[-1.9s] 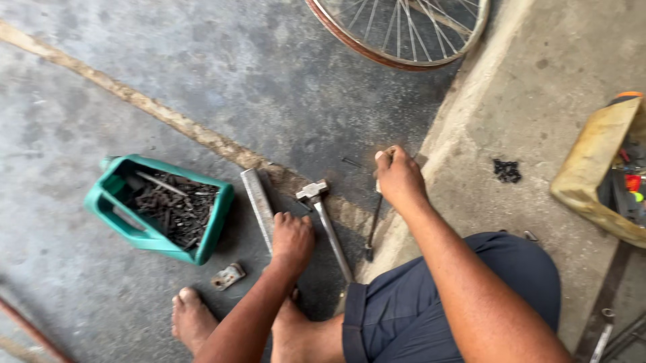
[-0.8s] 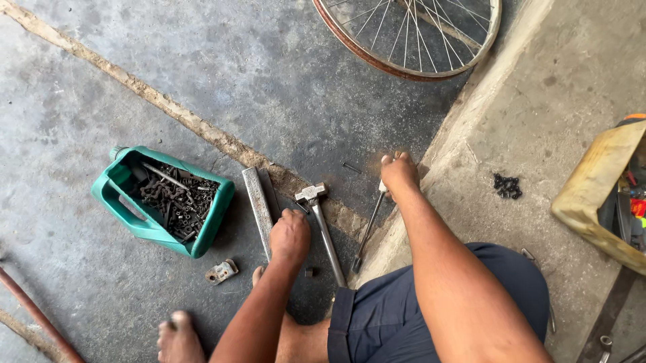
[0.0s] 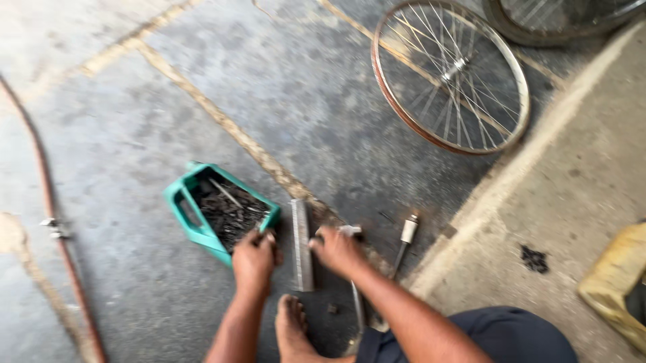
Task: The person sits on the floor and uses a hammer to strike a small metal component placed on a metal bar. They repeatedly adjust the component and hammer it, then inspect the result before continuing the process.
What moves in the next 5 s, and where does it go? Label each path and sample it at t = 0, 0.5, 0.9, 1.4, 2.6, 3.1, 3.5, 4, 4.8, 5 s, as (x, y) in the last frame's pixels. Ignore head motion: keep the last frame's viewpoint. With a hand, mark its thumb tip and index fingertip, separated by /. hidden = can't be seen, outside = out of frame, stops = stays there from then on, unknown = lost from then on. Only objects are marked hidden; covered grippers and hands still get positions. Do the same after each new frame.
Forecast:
steel hammer: (354, 282) (347, 254) (351, 235) (304, 235) (301, 244) (302, 243) (300, 237) (302, 244) (327, 235) (335, 235)
small dark metal pin: (271, 234) (297, 237) stops
left hand: (271, 239)/(274, 239) (295, 238)/(295, 234) (297, 236)/(296, 230) (294, 234)/(293, 229) (295, 236)/(294, 233) (295, 237)/(295, 234) (294, 238)/(294, 235) (293, 238)/(294, 234) (296, 242)/(290, 231) (298, 242)/(292, 228)
right hand: (307, 241)/(319, 230) (344, 245)/(363, 234) (352, 235)/(359, 231) (313, 245)/(323, 239) (313, 252)/(322, 242) (312, 251)/(322, 245) (312, 246)/(320, 238) (313, 253)/(323, 244) (331, 241)/(339, 241) (337, 235)/(345, 239)

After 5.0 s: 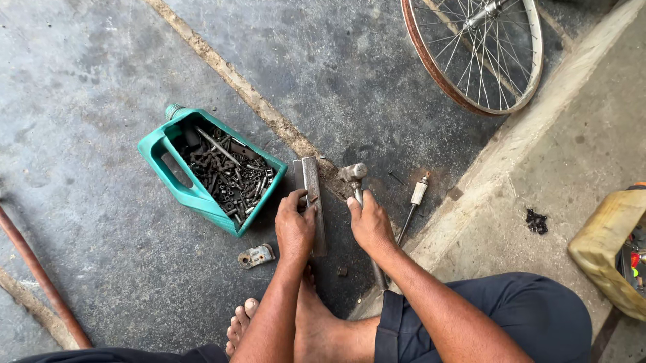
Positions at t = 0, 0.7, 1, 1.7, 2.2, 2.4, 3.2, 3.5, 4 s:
steel hammer: (360, 202) (333, 213) (333, 212) (337, 207) (342, 206) (349, 202) (338, 207) (339, 207) (332, 212)
right hand: (350, 200)/(357, 203) (333, 220)/(340, 214) (329, 218)/(339, 212) (335, 215)/(343, 211) (339, 212)/(346, 213) (343, 205)/(350, 204) (331, 213)/(339, 212) (333, 213)/(341, 214) (329, 219)/(338, 212)

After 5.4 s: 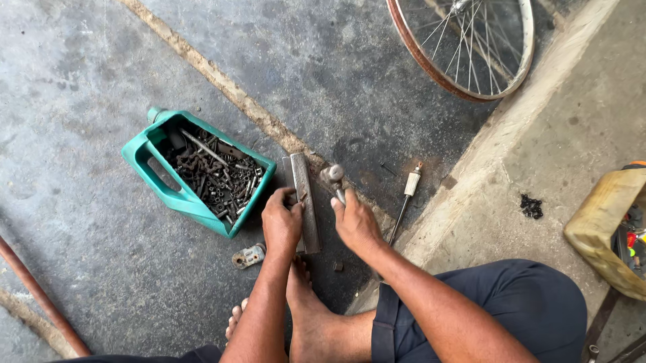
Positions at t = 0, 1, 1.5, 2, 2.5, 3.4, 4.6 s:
steel hammer: (341, 197) (323, 211) (327, 202) (320, 209) stops
right hand: (338, 204)/(343, 205) (325, 218)/(332, 208) (326, 214)/(335, 212) (321, 220)/(329, 212) (321, 211)/(329, 199) (317, 210)/(328, 205) (322, 216)/(329, 212)

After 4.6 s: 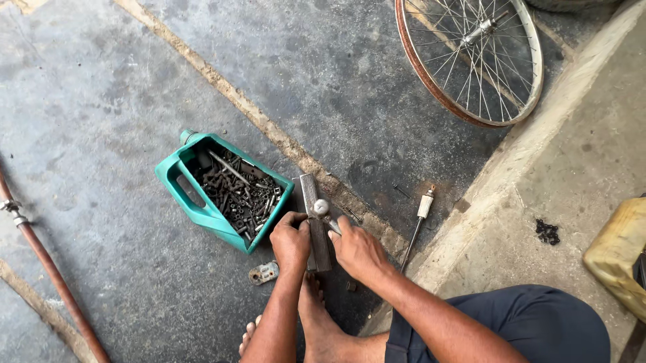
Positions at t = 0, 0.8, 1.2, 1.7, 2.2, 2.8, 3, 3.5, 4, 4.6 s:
right hand: (336, 236)/(343, 232) (335, 231)/(344, 226) (338, 232)/(346, 228) (337, 230)/(348, 226) (335, 231)/(345, 215) (330, 241)/(339, 230) (330, 242)/(340, 234) (332, 239)/(341, 232) (334, 236)/(342, 233) (334, 231)/(342, 223)

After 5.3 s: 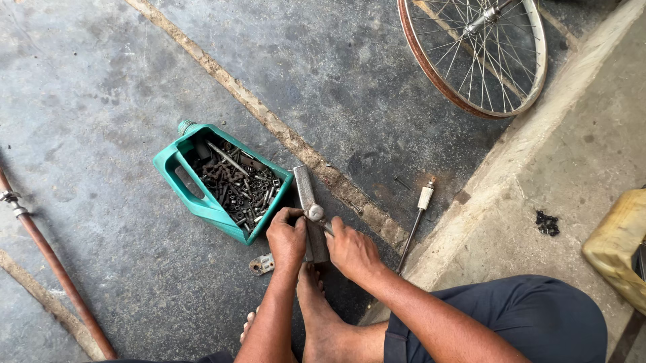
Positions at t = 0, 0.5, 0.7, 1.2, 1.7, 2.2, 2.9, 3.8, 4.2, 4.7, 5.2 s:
steel hammer: (327, 228) (331, 217) (329, 227) (331, 223) (328, 221) (331, 216) (329, 222) (328, 220) (331, 218) (382, 199) (384, 198)
small dark metal pin: (305, 215) (307, 214) (306, 215) (305, 214) (305, 214) (306, 214) (304, 214) (302, 215) (302, 216) (300, 214) (347, 223)
left hand: (302, 218)/(300, 213) (301, 217)/(300, 211) (302, 220)/(301, 214) (301, 217)/(300, 211) (301, 218)/(299, 214) (303, 217)/(300, 214) (300, 216)/(299, 214) (298, 216)/(298, 214) (298, 215)/(298, 214) (299, 213)/(299, 213) (340, 224)/(338, 228)
right hand: (331, 237)/(338, 227) (330, 227)/(339, 221) (330, 234)/(337, 227) (334, 231)/(339, 226) (331, 231)/(339, 229) (335, 228)/(341, 225) (330, 230)/(338, 224) (329, 229)/(338, 227) (331, 228)/(337, 224) (372, 189)/(380, 192) (358, 224)/(361, 224)

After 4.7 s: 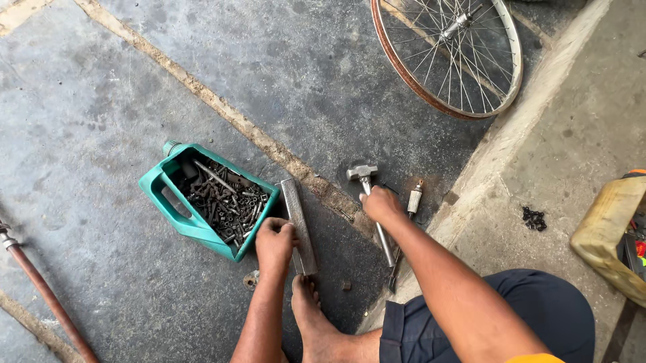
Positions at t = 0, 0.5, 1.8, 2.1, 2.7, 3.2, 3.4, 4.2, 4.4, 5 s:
small dark metal pin: (292, 226) (338, 232) hidden hidden hidden hidden hidden hidden hidden hidden
thin metal rod with white sleeve: (408, 222) (408, 222) (400, 224) (400, 217) (302, 274) (288, 313) (286, 321) (280, 328) stops
small rusty metal bracket: (251, 278) (251, 278) (286, 278) (291, 260) (217, 274) (223, 349) (222, 357) outside outside outside
left hand: (290, 225)/(291, 225) (331, 234)/(329, 238) (291, 280)/(287, 262) (295, 263)/(289, 249) (220, 275)/(215, 258) (219, 348)/(216, 333) (217, 358)/(212, 342) (225, 347)/(234, 359) outside outside
right hand: (362, 195)/(370, 198) (348, 232)/(351, 231) (395, 206)/(421, 205) (395, 197)/(401, 192) (275, 287)/(269, 260) (267, 331)/(259, 315) (270, 340)/(259, 323) outside/(236, 339) outside/(242, 355) outside/(246, 355)

